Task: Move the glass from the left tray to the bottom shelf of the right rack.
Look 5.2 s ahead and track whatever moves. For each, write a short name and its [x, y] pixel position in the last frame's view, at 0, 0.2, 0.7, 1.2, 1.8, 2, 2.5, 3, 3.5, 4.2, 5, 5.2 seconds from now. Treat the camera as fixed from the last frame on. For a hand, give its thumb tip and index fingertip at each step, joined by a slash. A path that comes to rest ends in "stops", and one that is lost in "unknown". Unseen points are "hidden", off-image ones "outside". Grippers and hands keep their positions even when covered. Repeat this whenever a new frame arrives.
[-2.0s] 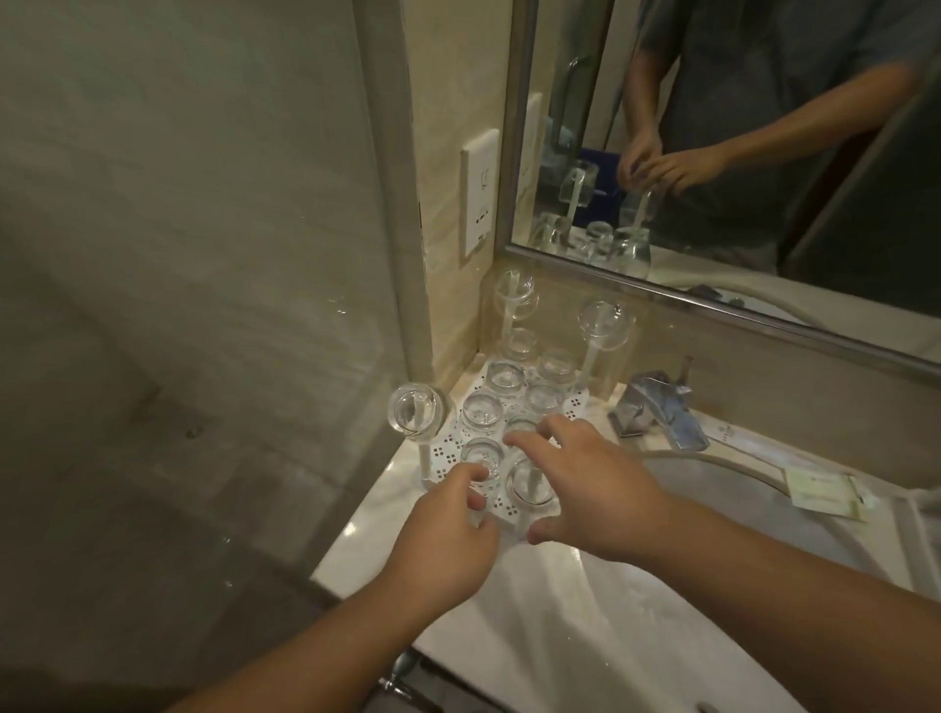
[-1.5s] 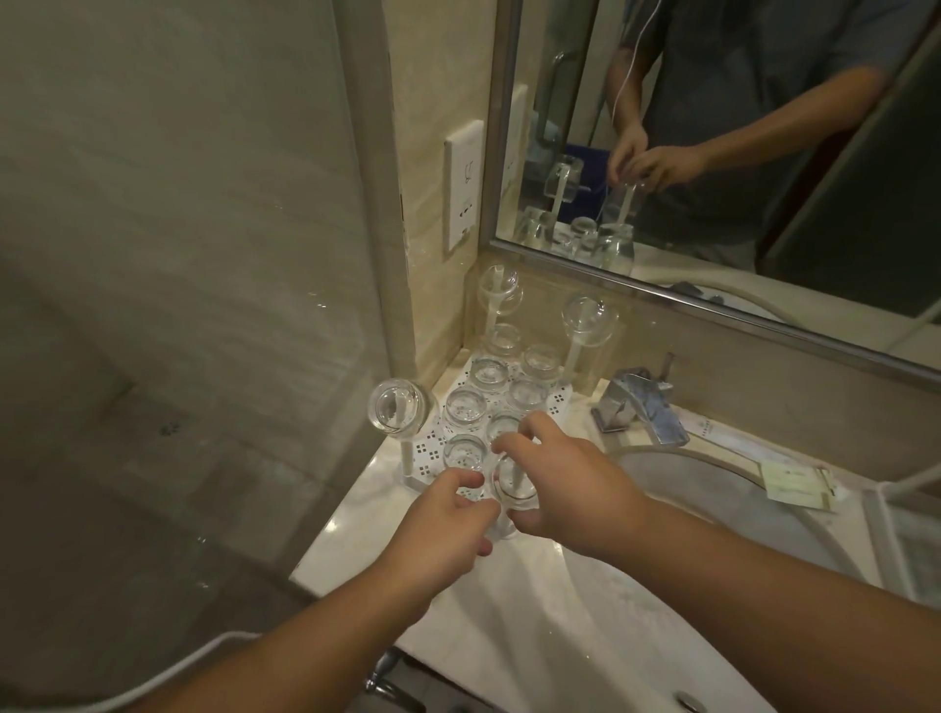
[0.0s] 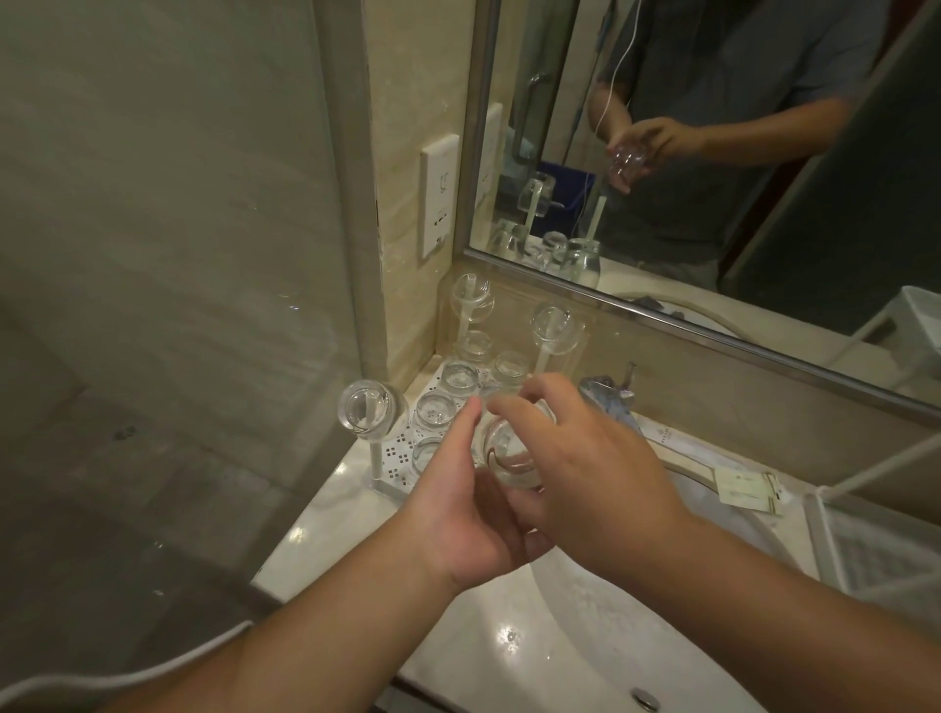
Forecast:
clear glass tumbler: [509, 445] [507, 442] [519, 393] [541, 383] [715, 391] [822, 408] outside outside outside [931, 598] [907, 580] [903, 570]
left hand: [486, 393]/[554, 441] [484, 380]/[538, 437] [524, 388]/[505, 356] [572, 429]/[524, 317] [742, 437]/[700, 333] [852, 454]/[813, 351] outside outside outside outside/[897, 616] [909, 640]/[901, 590] [912, 637]/[896, 586]
right hand: [511, 489]/[495, 415] [489, 491]/[492, 406] [492, 448]/[537, 336] [499, 443]/[569, 316] [677, 438]/[749, 340] [804, 449]/[862, 363] outside outside outside [906, 611]/outside [890, 600]/[932, 565] [894, 588]/[936, 572]

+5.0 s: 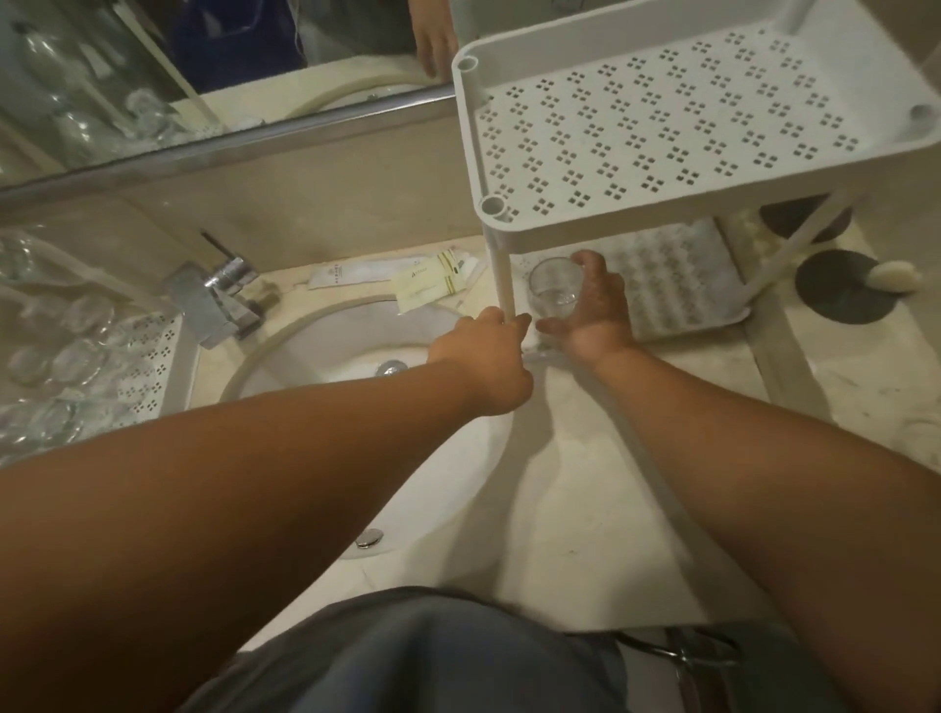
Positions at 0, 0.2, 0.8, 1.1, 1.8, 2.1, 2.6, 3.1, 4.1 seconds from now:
clear glass tumbler: [556, 290] [553, 281] [541, 265] [536, 266] [530, 264] [526, 259] [518, 250] stops
left hand: [516, 366]/[523, 313] [521, 360]/[523, 310] [516, 361]/[522, 317] [504, 362]/[527, 312] [491, 363]/[525, 310] [488, 365]/[516, 320] [411, 393]/[414, 337] [120, 468]/[79, 383] outside
right hand: [539, 322]/[570, 261] [540, 308]/[581, 264] [529, 289]/[537, 288] [528, 304]/[532, 279] [529, 316]/[516, 266] [551, 300]/[544, 273] [514, 371]/[508, 334] [214, 443]/[185, 413] outside

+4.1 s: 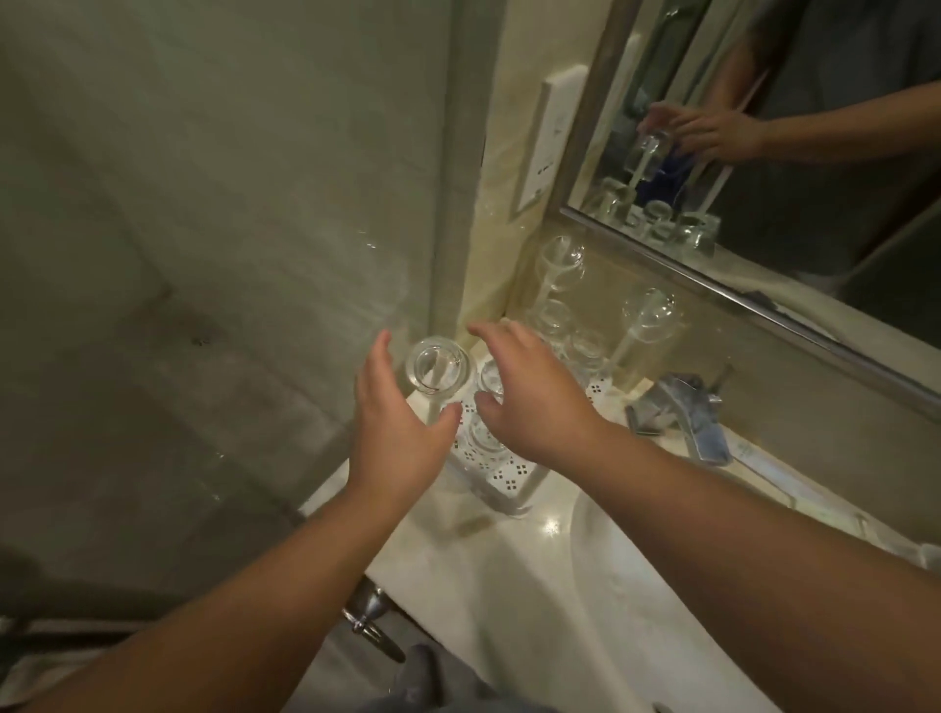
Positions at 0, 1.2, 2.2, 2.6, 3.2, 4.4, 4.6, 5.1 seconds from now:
clear glass tumbler: [438, 369] [484, 321] [912, 500] outside outside outside outside outside
left hand: [459, 408]/[390, 332] [519, 368]/[477, 262] outside/[925, 499] outside outside outside outside outside
right hand: [479, 391]/[470, 325] [499, 361]/[508, 269] outside/[937, 497] outside outside outside outside outside

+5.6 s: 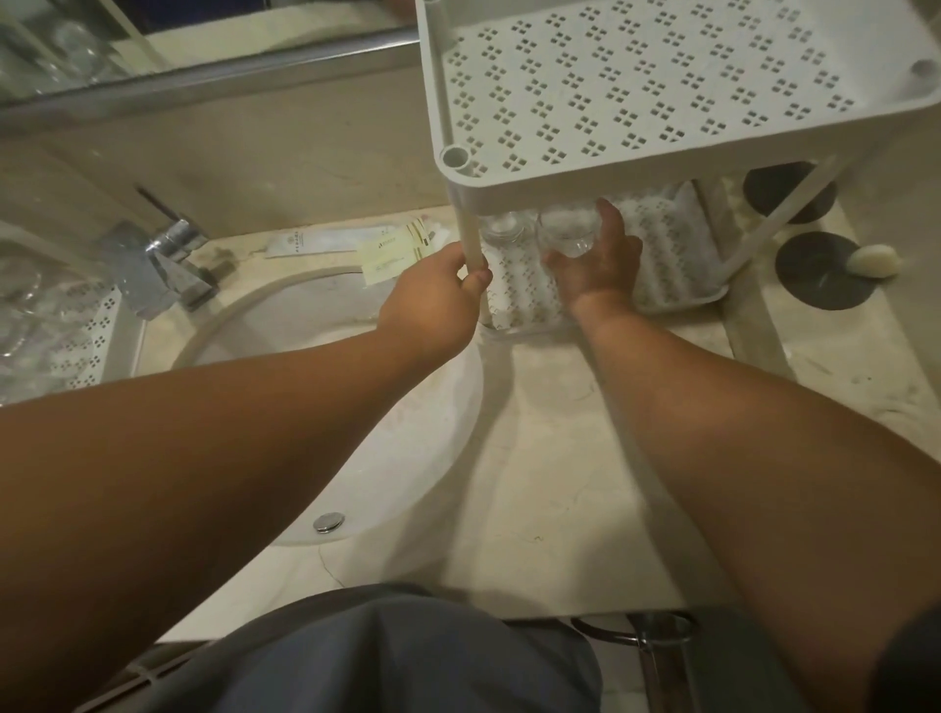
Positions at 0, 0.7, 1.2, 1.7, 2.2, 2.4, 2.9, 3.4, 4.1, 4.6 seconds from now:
left hand: [478, 261]/[486, 279] [475, 264]/[485, 272] [487, 281]/[475, 257] [365, 333]/[347, 292] [90, 361]/[78, 322] outside outside outside outside outside
right hand: [546, 247]/[600, 200] [540, 235]/[583, 206] [544, 238]/[581, 207] [509, 319]/[538, 278] [209, 366]/[200, 313] [49, 364]/[23, 301] outside outside outside outside

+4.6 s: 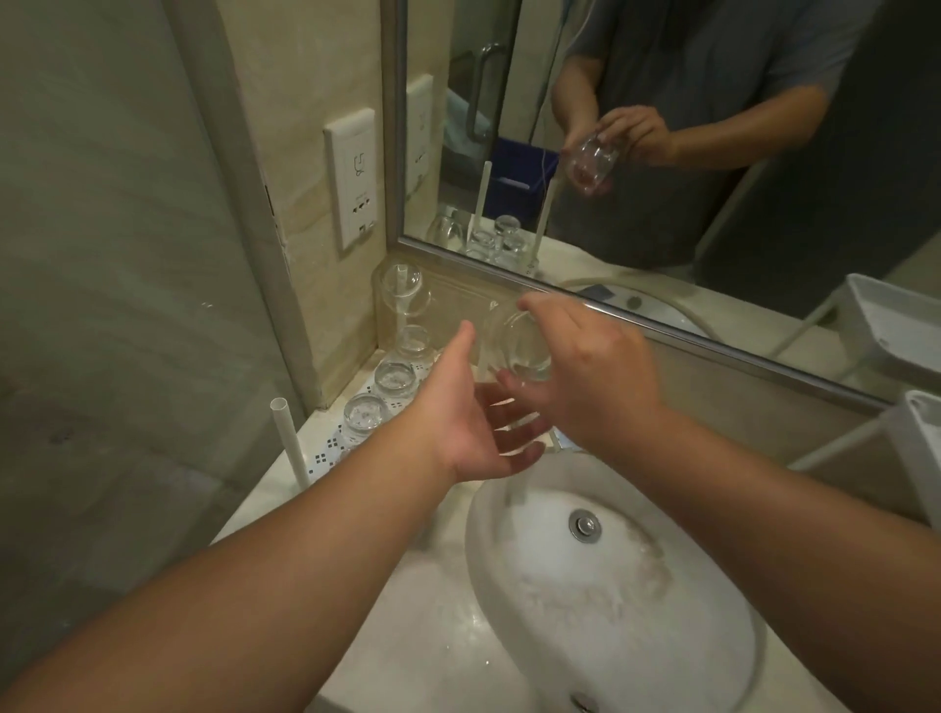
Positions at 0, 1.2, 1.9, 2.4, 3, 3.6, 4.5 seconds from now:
clear glass tumbler: [520, 347] [808, 505] outside outside [937, 609] [917, 601] [905, 575]
left hand: [478, 320]/[532, 388] [884, 561]/[793, 454] outside outside outside/[920, 579] outside/[928, 592] [894, 638]/[890, 613]
right hand: [505, 368]/[527, 305] [763, 538]/[865, 478] outside [930, 650]/outside [915, 624]/outside [928, 625]/outside [900, 572]/[935, 572]

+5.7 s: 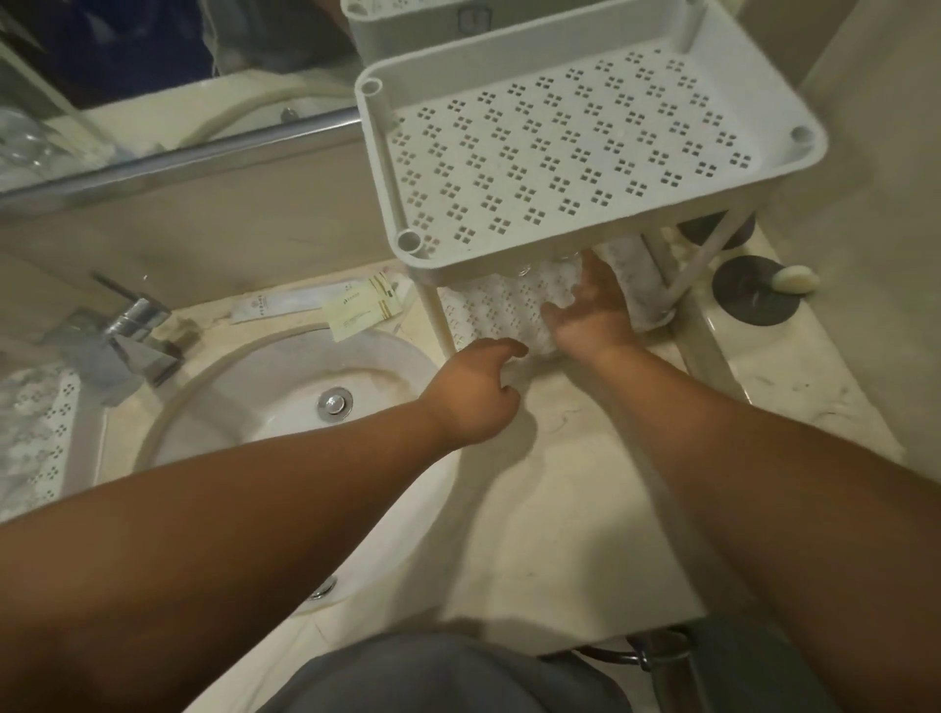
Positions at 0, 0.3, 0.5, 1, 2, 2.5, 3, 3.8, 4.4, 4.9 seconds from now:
left hand: [504, 386]/[520, 346] [441, 415]/[456, 377] [382, 431]/[394, 393] [68, 465]/[60, 414] outside outside outside outside outside outside
right hand: [542, 301]/[584, 249] [522, 359]/[554, 296] [471, 413]/[479, 361] [146, 453]/[124, 396] outside outside outside outside outside outside

